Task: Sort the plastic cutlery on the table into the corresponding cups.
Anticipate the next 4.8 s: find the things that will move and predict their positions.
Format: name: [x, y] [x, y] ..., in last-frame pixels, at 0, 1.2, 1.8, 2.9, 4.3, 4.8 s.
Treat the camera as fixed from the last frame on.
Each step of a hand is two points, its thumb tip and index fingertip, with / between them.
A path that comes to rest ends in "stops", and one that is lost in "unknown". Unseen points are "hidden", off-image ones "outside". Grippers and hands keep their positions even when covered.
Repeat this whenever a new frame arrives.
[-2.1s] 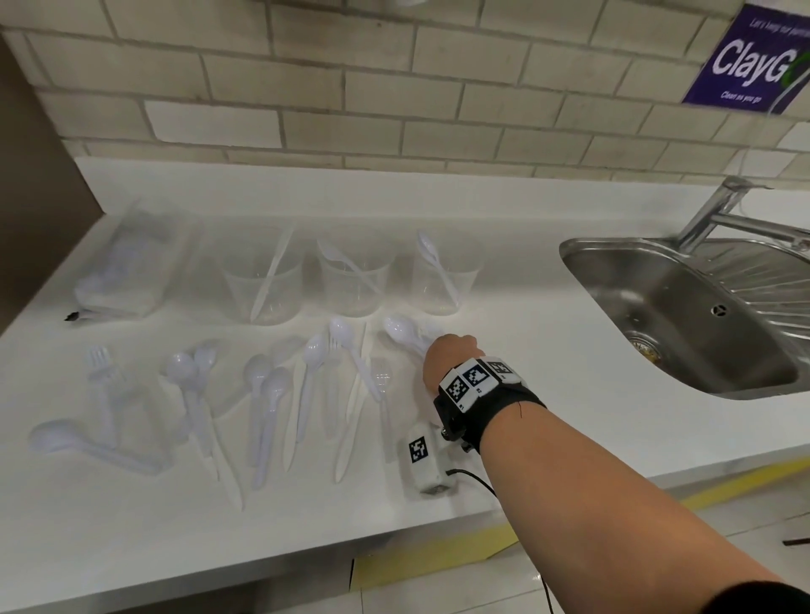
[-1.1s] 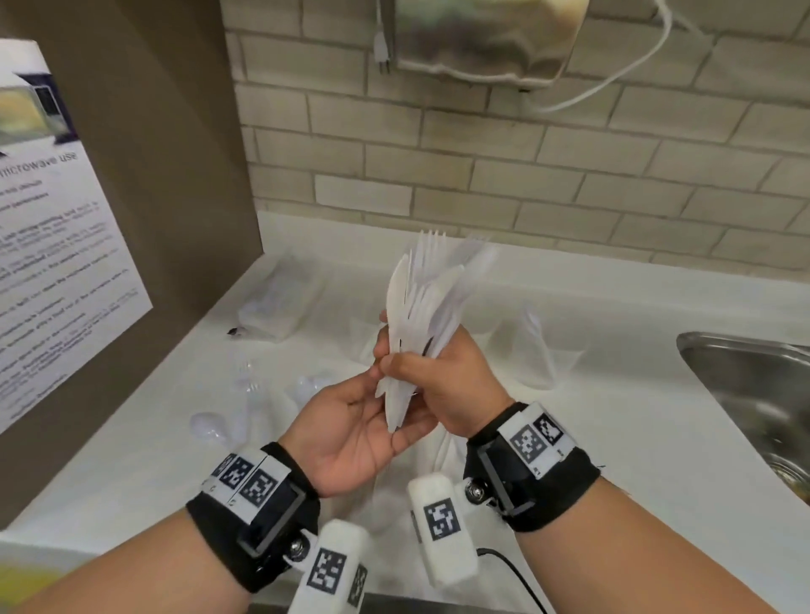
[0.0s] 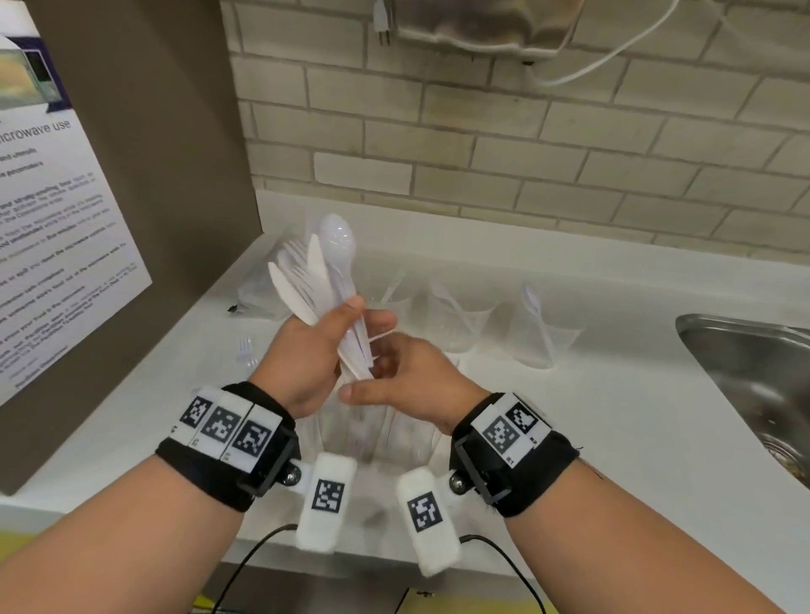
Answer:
bunch of white plastic cutlery: [327, 294] [351, 305] [354, 310] [323, 302] [355, 313] [350, 298]
white plastic forks: hidden hidden hidden hidden [398, 231] [389, 272]
left hand: [362, 303]/[382, 317] [380, 329]/[368, 310] [365, 329]/[350, 327] [339, 325]/[340, 325] [364, 335]/[367, 334] [363, 320]/[357, 314]
right hand: [337, 395]/[354, 356] [347, 291]/[355, 295] [431, 166]/[417, 190] [384, 198]/[384, 195] [434, 174]/[410, 193] [349, 287]/[363, 281]

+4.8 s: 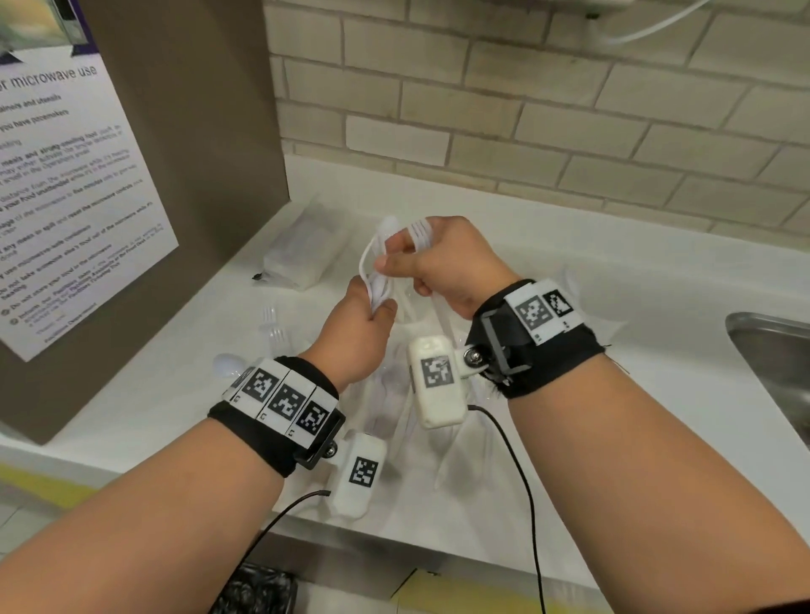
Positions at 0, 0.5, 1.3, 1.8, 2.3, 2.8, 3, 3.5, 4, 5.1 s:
bunch of white plastic cutlery: [378, 272] [385, 279] [388, 281] [380, 257] [377, 281] [395, 285] [398, 279] [415, 270] [437, 276] [442, 325]
white plastic forks: [423, 247] [425, 211] [503, 195] [439, 278] [447, 245] [432, 245] [478, 199] [519, 210] [480, 293] [480, 293]
left hand: [391, 296]/[384, 290] [398, 301]/[388, 304] [401, 310]/[392, 307] [407, 293]/[393, 284] [395, 283]/[398, 290] [409, 300]/[392, 304] [409, 304]/[392, 310] [426, 291]/[417, 296] [447, 295]/[442, 298] [437, 290]/[458, 305]
right hand: [379, 261]/[394, 255] [429, 194]/[428, 189] [552, 159]/[537, 162] [382, 282]/[405, 282] [434, 215]/[432, 214] [403, 241]/[414, 251] [471, 188]/[477, 181] [479, 203]/[505, 196] [495, 209]/[503, 208] [455, 290]/[444, 287]

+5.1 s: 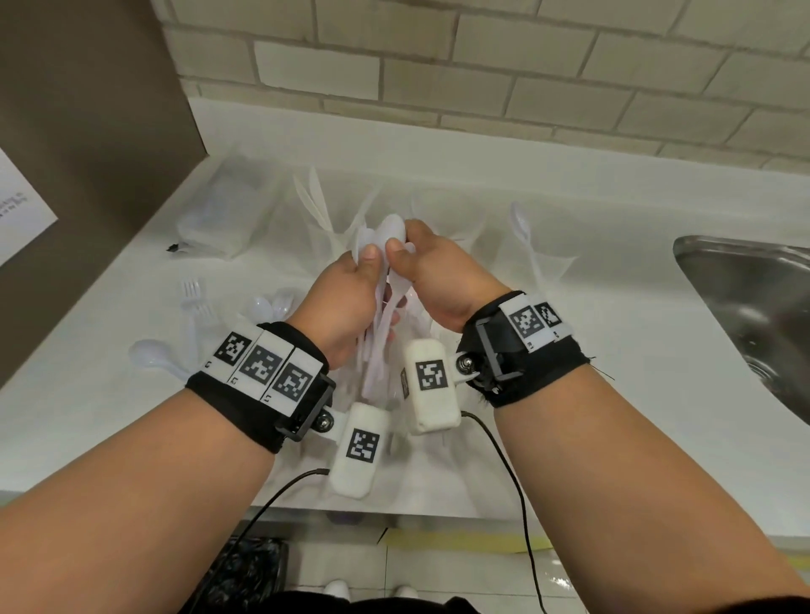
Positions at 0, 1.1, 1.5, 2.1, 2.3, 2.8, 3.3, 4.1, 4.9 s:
bunch of white plastic cutlery: [382, 281] [582, 158] [562, 195] [536, 243] stops
bunch of white plastic cutlery: [376, 362] [376, 362] [376, 362] [376, 362] hidden hidden hidden [361, 323] [395, 245]
left hand: [371, 242]/[398, 257] [311, 456]/[320, 486] unknown
right hand: [391, 241]/[381, 238] [603, 123]/[625, 83] unknown

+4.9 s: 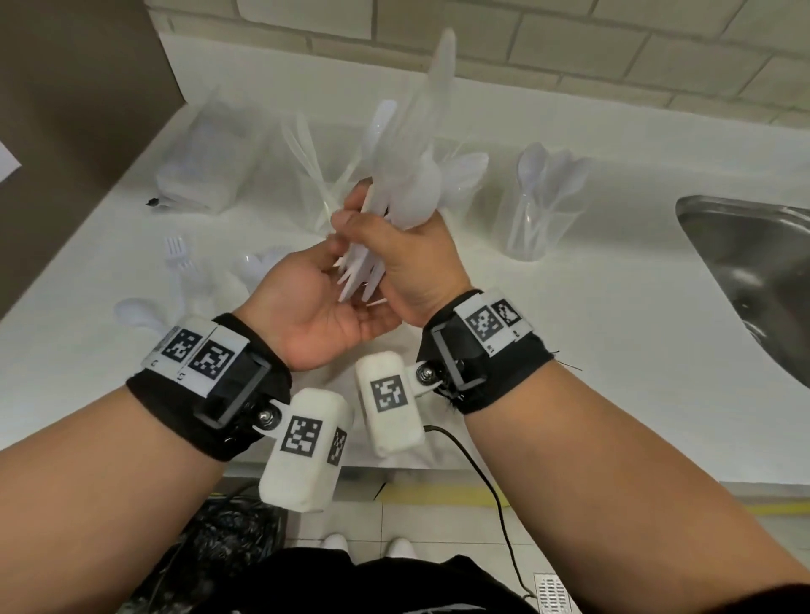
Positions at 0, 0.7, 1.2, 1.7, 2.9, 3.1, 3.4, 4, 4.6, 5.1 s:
bunch of white plastic cutlery: [395, 190] [331, 212] [340, 228] [372, 265] [370, 269] [374, 270] [360, 269] [287, 250] [295, 241] [349, 257]
white plastic knives: hidden hidden hidden [501, 156] [437, 193] [463, 169] [518, 129] [373, 24] [324, 161] [324, 161]
left hand: [349, 230]/[396, 241] [377, 206]/[382, 219] [370, 251]/[361, 255] [396, 290]/[377, 263] [406, 295]/[411, 276] [407, 293]/[398, 284] [397, 278]/[390, 288] [331, 239]/[330, 259] [320, 221]/[336, 236] [397, 261]/[414, 252]
right hand: [336, 224]/[349, 210] [332, 339]/[336, 320] [389, 199]/[394, 196] [568, 75]/[515, 101] [382, 211]/[389, 213] [429, 139]/[431, 147] [575, 63]/[552, 66] [368, 7]/[365, 5] [360, 79]/[379, 44] [368, 201]/[368, 203]

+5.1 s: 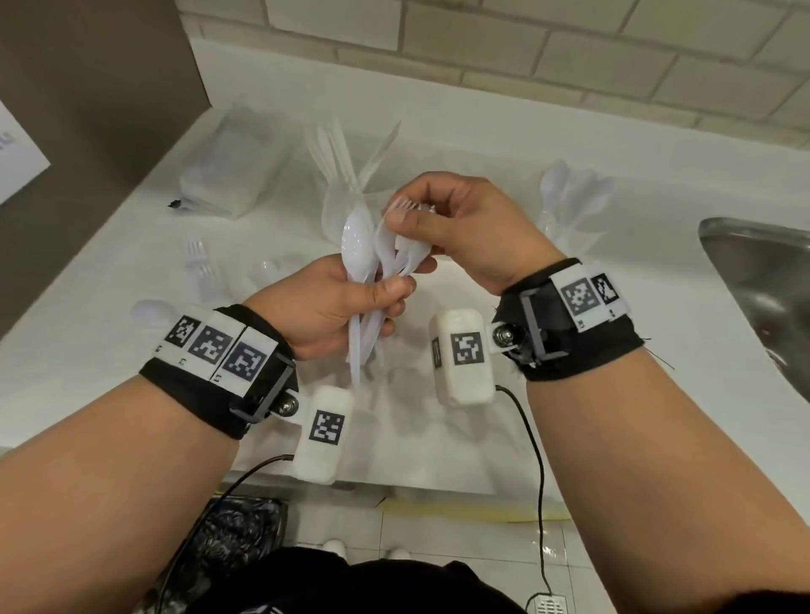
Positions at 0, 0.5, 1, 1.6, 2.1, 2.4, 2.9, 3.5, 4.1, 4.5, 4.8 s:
bunch of white plastic cutlery: [370, 272] [375, 273] [385, 265] [397, 260] [394, 266] [402, 268] [399, 267] [366, 259] [395, 254] [450, 263] [637, 120]
white plastic forks: [408, 234] [521, 154] [456, 203] [466, 184] [481, 189] [470, 211] [581, 117] [495, 127] [470, 173] [456, 199] [456, 199]
left hand: [419, 279]/[433, 269] [410, 277]/[435, 273] [410, 267]/[426, 274] [427, 266]/[423, 277] [425, 275]/[416, 286] [434, 280]/[422, 290] [429, 274]/[429, 295] [415, 263]/[378, 277] [425, 258]/[406, 247] [479, 299]/[455, 308] [424, 367]/[419, 355]
right hand: [391, 216]/[391, 218] [552, 85]/[543, 88] [394, 237]/[423, 214] [453, 169]/[447, 177] [452, 161]/[468, 137] [422, 213]/[428, 184] [580, 60]/[587, 41] [466, 109]/[488, 87] [434, 151]/[437, 149] [461, 230]/[460, 225] [689, 72]/[680, 56]

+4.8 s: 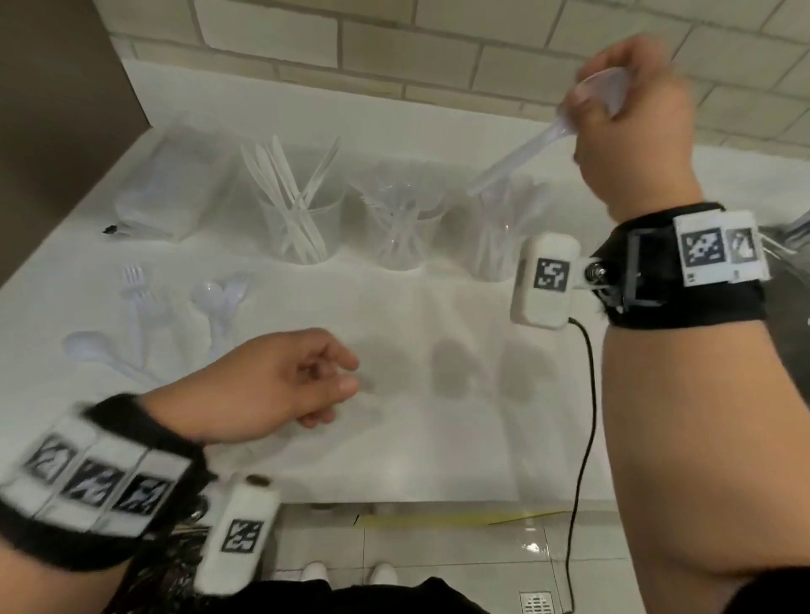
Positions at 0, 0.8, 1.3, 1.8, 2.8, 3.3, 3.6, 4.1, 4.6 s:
bunch of white plastic cutlery: [557, 129] [508, 220] stops
bunch of white plastic cutlery: [171, 323] [171, 323] [150, 324] [137, 324] [194, 344] [193, 330] [212, 324] [248, 142] [273, 221]

